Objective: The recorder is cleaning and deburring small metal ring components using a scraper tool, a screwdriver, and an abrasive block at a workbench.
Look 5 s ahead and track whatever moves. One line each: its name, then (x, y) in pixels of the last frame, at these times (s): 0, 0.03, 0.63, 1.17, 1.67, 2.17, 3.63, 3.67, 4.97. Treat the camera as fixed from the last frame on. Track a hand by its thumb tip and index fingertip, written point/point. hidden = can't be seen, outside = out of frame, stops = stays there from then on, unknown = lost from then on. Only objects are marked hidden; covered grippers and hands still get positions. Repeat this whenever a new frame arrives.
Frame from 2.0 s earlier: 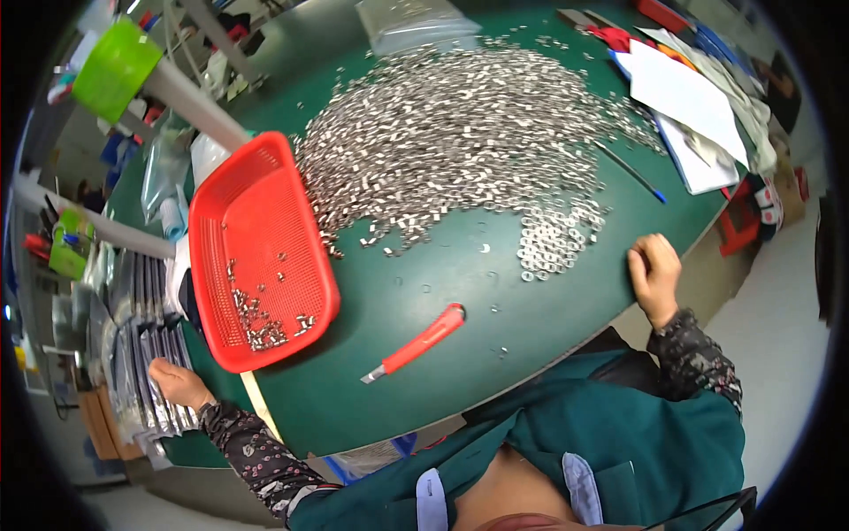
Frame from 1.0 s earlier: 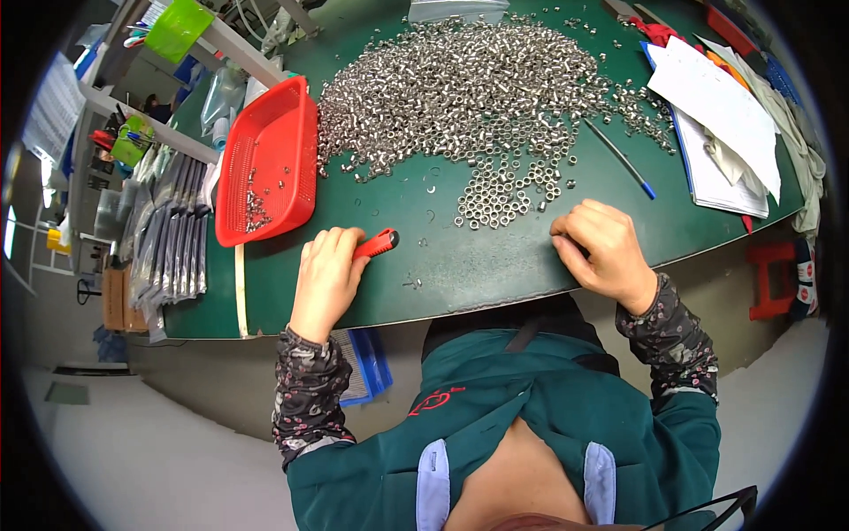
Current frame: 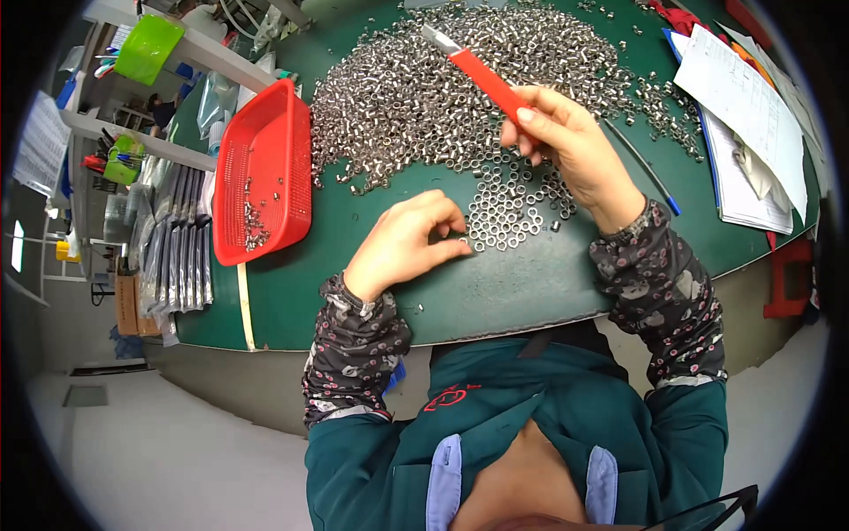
red utility knife: (488, 82) (488, 84) (476, 151) (470, 164) (469, 173) (471, 172) (469, 172) (469, 172) (470, 165)
small metal ring: (464, 242) (465, 242) (401, 169) (399, 160) (405, 168) stops
left hand: (465, 240)/(455, 224) (466, 245)/(456, 227) (398, 174)/(402, 162) (388, 166)/(398, 152) (392, 165)/(402, 160) (391, 165)/(404, 165) (385, 157)/(401, 178) (385, 157)/(402, 177) (393, 160)/(392, 196)
right hand: (524, 108)/(502, 94) (524, 111)/(502, 98) (505, 163)/(496, 150) (491, 183)/(485, 158) (490, 186)/(483, 170) (493, 183)/(485, 168) (490, 189)/(486, 165) (490, 188)/(486, 166) (496, 189)/(487, 158)

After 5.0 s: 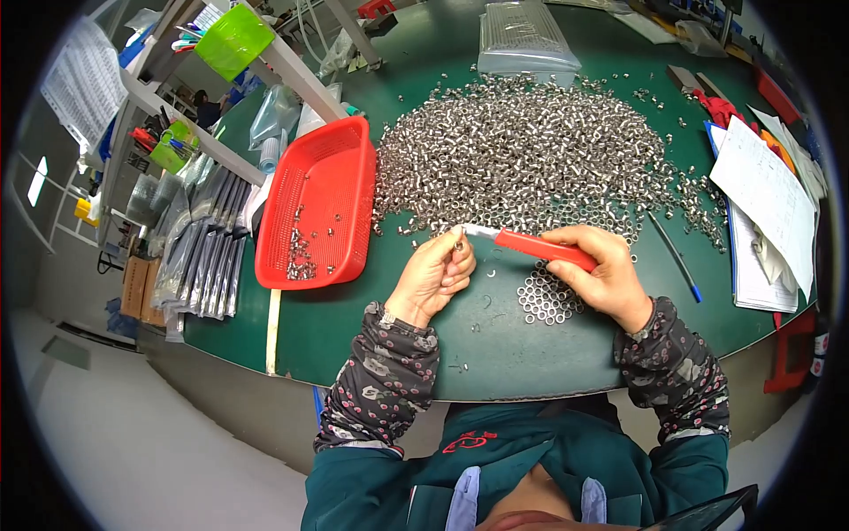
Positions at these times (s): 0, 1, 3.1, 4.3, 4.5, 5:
left hand: (456, 225)/(451, 260) (455, 229)/(464, 222) (440, 221)/(459, 224) (447, 223)/(463, 249) stops
right hand: (552, 270)/(549, 241) (554, 255)/(550, 239) (559, 249)/(556, 235) (554, 257)/(553, 233) (547, 272)/(544, 246) (560, 248)/(557, 227)

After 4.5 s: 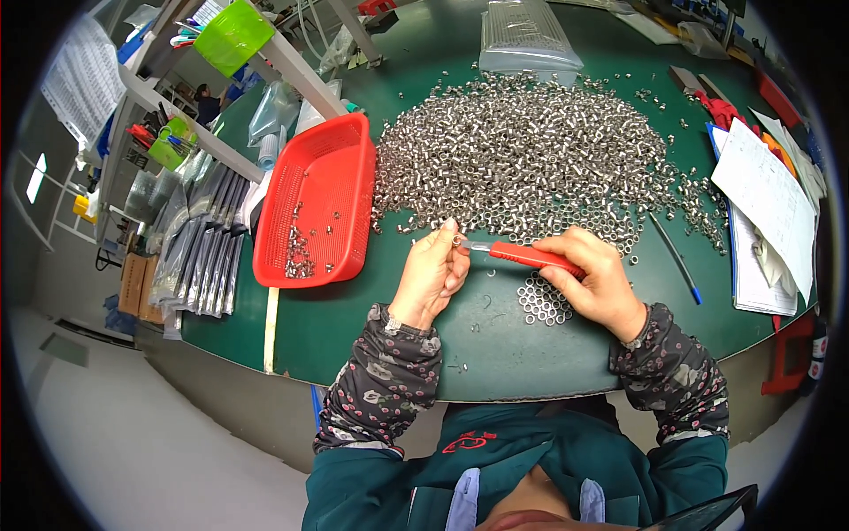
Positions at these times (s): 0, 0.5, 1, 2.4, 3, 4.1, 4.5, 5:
red utility knife: (525, 256) (539, 230) (546, 225) (537, 241) (534, 245) (533, 250) (533, 249) (488, 310)
small metal ring: (459, 239) (456, 240) (455, 236) (466, 227) (461, 225) (462, 229) (458, 227) (421, 211)
left hand: (448, 221)/(462, 247) (446, 221)/(460, 251) (446, 223)/(464, 243) (456, 228)/(465, 221) (448, 224)/(463, 219) (448, 225)/(461, 226) (445, 221)/(459, 223) (413, 208)/(421, 206)
right hand: (548, 272)/(545, 246) (561, 248)/(559, 227) (564, 243)/(561, 224) (557, 256)/(555, 236) (555, 260)/(553, 240) (552, 263)/(552, 244) (553, 263)/(551, 244) (520, 318)/(521, 301)

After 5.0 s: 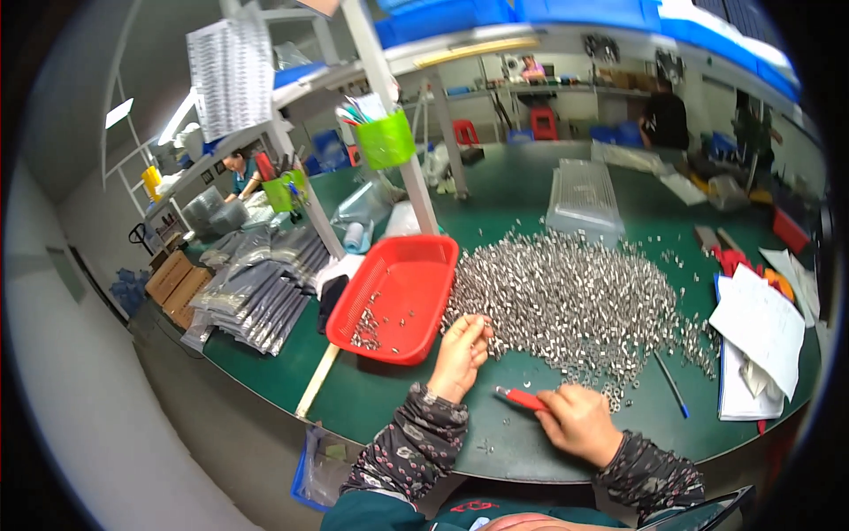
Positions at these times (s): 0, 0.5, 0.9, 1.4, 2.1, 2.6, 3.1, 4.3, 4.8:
red utility knife: (525, 400) (484, 398) (497, 417) stops
small metal ring: (483, 325) (487, 333) hidden hidden hidden hidden (469, 322) (462, 318) (481, 332)
green and yellow handled screwdriver: hidden hidden hidden hidden hidden (363, 84) (693, 331) (545, 367) (539, 369)
left hand: (478, 322)/(484, 322) (487, 331)/(492, 332) (503, 351)/(509, 354) (507, 361)/(510, 365) (509, 362)/(510, 366) (495, 361)/(498, 364) (458, 319)/(470, 320) (455, 315)/(463, 313) (479, 331)/(486, 332)
right hand: (543, 415)/(546, 401) (505, 411)/(522, 403) (431, 139)/(421, 129) (370, 54)/(362, 47) (360, 50)/(358, 48) (442, 96)/(413, 47) (700, 377)/(686, 362) (581, 399)/(574, 368) (586, 392)/(561, 383)

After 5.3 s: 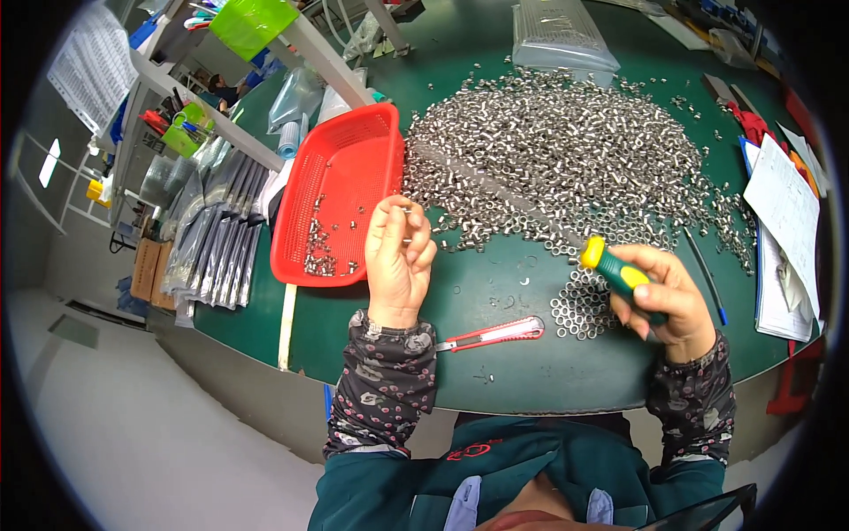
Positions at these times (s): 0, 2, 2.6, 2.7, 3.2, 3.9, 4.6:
small metal ring: (405, 208) (466, 219) (461, 225) (460, 226) (452, 224) (442, 222) (435, 224)
green and yellow handled screwdriver: (564, 234) (620, 293) (580, 305) (582, 302) (560, 307) (544, 304) (541, 302)
left hand: (389, 209)/(405, 202) (452, 220)/(459, 212) (451, 222)/(460, 218) (448, 222)/(459, 221) (439, 215)/(454, 221) (428, 214)/(446, 224) (418, 212)/(440, 229)
right hand: (639, 286)/(603, 254) (666, 358)/(671, 312) (630, 359)/(627, 316) (628, 359)/(624, 316) (612, 368)/(601, 330) (589, 356)/(580, 317) (587, 355)/(576, 312)

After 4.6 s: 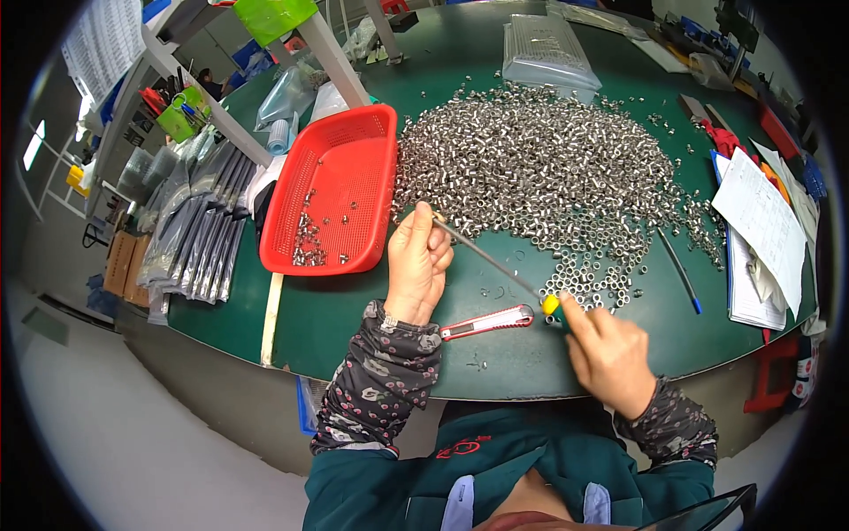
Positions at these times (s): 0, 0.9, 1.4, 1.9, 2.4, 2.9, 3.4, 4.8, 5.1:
small metal ring: (434, 216) (431, 208) (441, 208) (445, 212) (447, 219) (443, 221) (438, 223) (416, 237) (417, 240)
green and yellow handled screwdriver: (533, 292) (530, 317) (569, 282) (552, 294) (552, 294) (569, 274) (621, 242) (685, 243) (685, 243)
left hand: (419, 205)/(438, 222) (420, 202)/(437, 207) (426, 204)/(442, 201) (430, 205)/(448, 209) (433, 204)/(451, 220) (432, 204)/(450, 223) (421, 207)/(435, 216) (402, 227)/(407, 232) (407, 228)/(410, 235)
right hand: (576, 343)/(567, 300) (571, 371)/(568, 320) (606, 343)/(601, 303) (597, 347)/(590, 305) (600, 340)/(589, 302) (604, 331)/(598, 291) (654, 299)/(665, 265) (687, 122)/(692, 109) (684, 120)/(690, 111)

